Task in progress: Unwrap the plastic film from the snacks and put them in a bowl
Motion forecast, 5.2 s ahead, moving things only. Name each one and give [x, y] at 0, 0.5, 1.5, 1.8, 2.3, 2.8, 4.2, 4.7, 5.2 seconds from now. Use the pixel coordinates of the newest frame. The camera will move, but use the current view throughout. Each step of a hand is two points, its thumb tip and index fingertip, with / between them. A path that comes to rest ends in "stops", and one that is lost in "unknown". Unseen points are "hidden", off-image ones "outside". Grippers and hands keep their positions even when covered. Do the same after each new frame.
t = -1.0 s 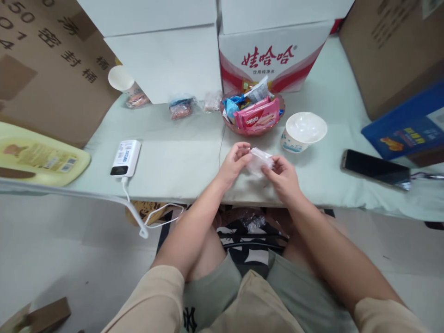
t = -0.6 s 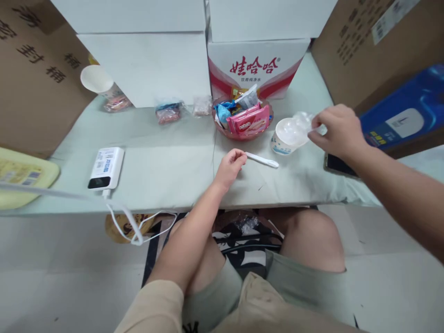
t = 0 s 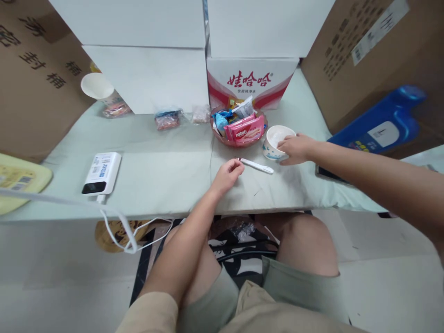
white paper cup with blue pattern: [277, 144] [277, 144] [277, 144] [277, 144] [298, 119] [304, 95] [304, 95] [304, 95] hidden
bowl full of pink and blue snack packs: [239, 127] [239, 127] [239, 127] [239, 127] [239, 127] [239, 127] hidden hidden [294, 79]
left hand: [245, 166]/[242, 170] [241, 168]/[236, 175] [241, 168]/[236, 174] [232, 167]/[229, 166] [236, 163]/[234, 163] [229, 160]/[227, 164] [237, 168]/[236, 174] [242, 167]/[240, 173] [235, 163]/[234, 169]
right hand: [281, 162]/[279, 158] [287, 148]/[284, 145] unknown

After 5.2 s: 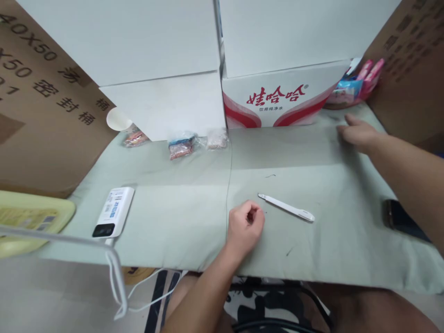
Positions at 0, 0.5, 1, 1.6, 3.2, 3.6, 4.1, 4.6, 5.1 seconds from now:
white paper cup with blue pattern: [119, 120] [119, 120] [119, 120] [121, 127] hidden hidden [236, 162] stops
clear plastic bowl: hidden hidden [127, 109] [127, 109] [122, 132] [120, 156] [152, 152] [172, 134] [287, 112]
film-wrapped orange sausage snack: [136, 139] [136, 139] [136, 139] [136, 139] [136, 139] [140, 176] [154, 179] stops
film-wrapped yellow snack: hidden [119, 106] [119, 106] [119, 106] [117, 123] [122, 147] [158, 133] [169, 132] [180, 131]
film-wrapped brown and white snacks: hidden hidden hidden hidden [125, 108] [122, 133] [152, 138] [173, 135] [159, 149]
left hand: [262, 212]/[260, 221] [213, 202]/[220, 206] [169, 205]/[176, 217] [141, 207]/[144, 217] [146, 207]/[146, 220] [151, 212]/[153, 222] [157, 211]/[158, 226] [170, 206]/[166, 223] [173, 203]/[166, 221]

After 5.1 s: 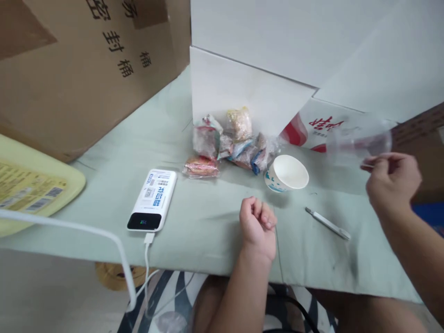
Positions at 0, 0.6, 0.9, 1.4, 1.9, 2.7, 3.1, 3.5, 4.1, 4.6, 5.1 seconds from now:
clear plastic bowl: [359, 142] [346, 171] stops
white utility knife: [328, 224] [328, 224] [326, 215] [338, 224] [373, 215] [343, 219] [343, 217] [348, 220] stops
red and blue snack packets: [262, 154] [262, 154] [262, 154] [267, 156] [287, 179] [323, 199] [313, 205] [322, 217] [324, 234] [314, 237] [304, 230]
clear plastic film: [263, 151] [263, 151] [263, 151] [268, 153] [287, 176] [326, 202] [317, 207] [327, 217] [322, 225] [315, 233] [309, 235]
left hand: [256, 198]/[254, 217] [282, 192]/[282, 199] [285, 183]/[270, 173] [280, 167]/[270, 157] [312, 188]/[295, 177] [341, 210]/[326, 191] [333, 212]/[310, 194] [340, 235]/[335, 220] [332, 210]/[316, 211] [288, 188]/[277, 192] [317, 235]/[306, 247]
right hand: [377, 156]/[373, 153] [339, 209]/[334, 202] [325, 220]/[324, 206] [346, 229]/[337, 226] [381, 227]/[365, 224] [361, 240]/[337, 227] [362, 233]/[345, 220] [355, 235]/[344, 220] [348, 244]/[345, 242] [376, 278]/[376, 280] [331, 250]/[322, 233]

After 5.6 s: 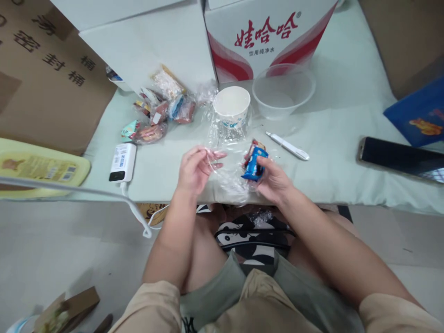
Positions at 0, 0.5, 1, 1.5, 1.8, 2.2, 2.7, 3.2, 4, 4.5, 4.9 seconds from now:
red and blue snack packets: [255, 163] [266, 167] [303, 91] [273, 85] [279, 92] stops
clear plastic film: [228, 157] [197, 160] [196, 158] [191, 158] [190, 160] [201, 161] [243, 162] [243, 168] [238, 168] [230, 172] [241, 183]
left hand: [206, 147]/[204, 156] [153, 137]/[155, 145] [161, 125]/[164, 140] [161, 126]/[163, 142] [163, 127]/[165, 145] [160, 136]/[176, 158] [202, 142]/[202, 145] [208, 159]/[207, 155] [202, 147]/[200, 149] [218, 147]/[214, 155] [194, 131]/[202, 133]
right hand: [254, 157]/[250, 154] [279, 146]/[243, 145] [296, 64]/[283, 76] [263, 66]/[269, 65] [271, 101]/[267, 100] [242, 162]/[248, 140] [288, 146]/[288, 142] [287, 152]/[285, 152] [286, 157]/[290, 139] [250, 170]/[248, 146] [237, 187]/[250, 181]

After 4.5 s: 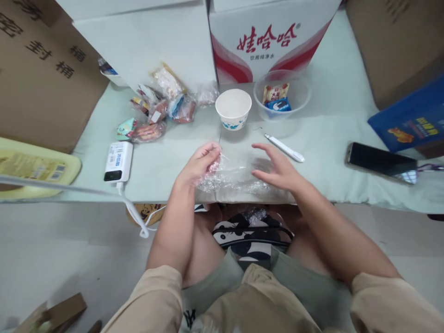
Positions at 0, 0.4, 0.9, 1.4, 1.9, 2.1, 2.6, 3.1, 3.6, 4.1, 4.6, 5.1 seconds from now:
clear plastic film: [234, 173] [244, 183] [242, 165] [242, 168] [245, 166] [246, 165] [249, 172] [246, 168] [260, 154] [251, 163] [232, 96] hidden
left hand: [224, 149]/[217, 156] [199, 132]/[205, 133] [234, 154]/[225, 142] [231, 171]/[228, 170] [242, 161]/[240, 156] [244, 164]/[244, 163] [236, 182]/[242, 165] [234, 168]/[231, 148] [262, 171]/[256, 152] [253, 163]/[244, 158] [222, 143]/[222, 143] [220, 146]/[221, 147]
right hand: [253, 171]/[251, 148] [241, 187]/[253, 181] [259, 156]/[258, 150] [260, 167]/[258, 163] [255, 166]/[257, 157] [257, 167]/[257, 167] [265, 164]/[259, 156] [259, 165]/[270, 143] [258, 166]/[262, 167] [254, 166]/[262, 160] [237, 113]/[237, 108] [230, 114]/[230, 112]

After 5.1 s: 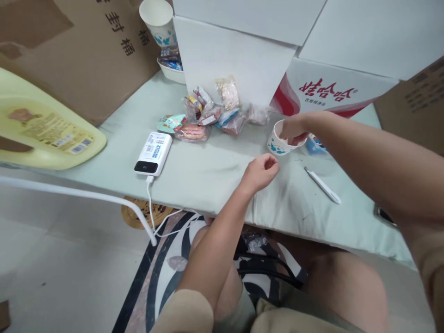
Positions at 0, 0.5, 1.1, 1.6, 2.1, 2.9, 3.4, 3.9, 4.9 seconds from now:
white utility knife: [323, 186] [323, 186] [323, 186] [329, 181] [336, 176] [323, 179] [338, 184] stops
pale film-wrapped snack: [258, 115] [256, 114] [291, 93] [311, 172] [296, 160] [290, 166] [293, 194] [288, 184] [311, 192]
left hand: [277, 166]/[277, 168] [274, 165]/[273, 167] [279, 164]/[278, 167] [323, 187]/[310, 165] [307, 171]/[295, 153] [301, 171]/[280, 155] [284, 192]/[287, 180] [278, 155]/[271, 161] [300, 177]/[292, 184]
right hand: [281, 138]/[284, 137] [248, 118]/[257, 108] [289, 105]/[294, 87] [325, 181]/[326, 164] [342, 182]/[329, 184] [330, 186]/[320, 185] [309, 200]/[301, 189] [303, 197]/[300, 193] [334, 192]/[311, 187]

